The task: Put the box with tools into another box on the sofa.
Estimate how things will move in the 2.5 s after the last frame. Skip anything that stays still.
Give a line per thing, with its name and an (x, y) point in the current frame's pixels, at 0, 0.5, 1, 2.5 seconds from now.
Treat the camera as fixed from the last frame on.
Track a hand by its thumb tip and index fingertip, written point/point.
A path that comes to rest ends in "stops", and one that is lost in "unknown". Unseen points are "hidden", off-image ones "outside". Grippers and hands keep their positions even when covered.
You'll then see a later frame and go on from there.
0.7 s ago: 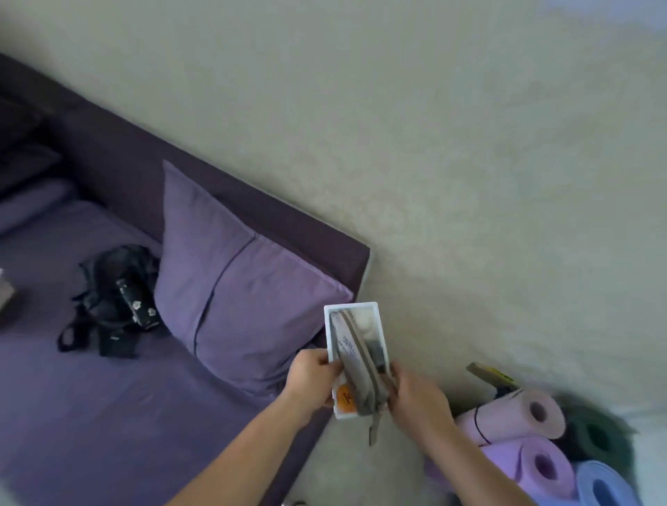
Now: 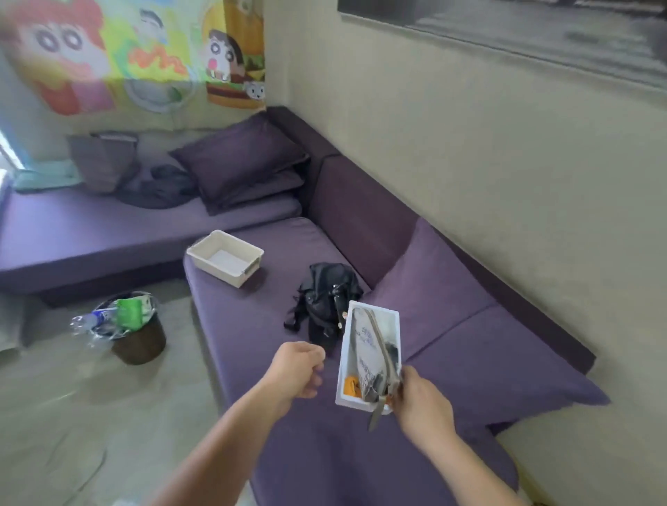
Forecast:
small white box with pouch and tools: (369, 357) (207, 264) (226, 224) (253, 270)
left hand: (319, 356)/(326, 360) (105, 263)/(110, 261) (157, 223)/(157, 223) (246, 257)/(254, 255)
right hand: (396, 381)/(399, 384) (223, 278)/(227, 285) (231, 231)/(235, 233) (268, 282)/(267, 274)

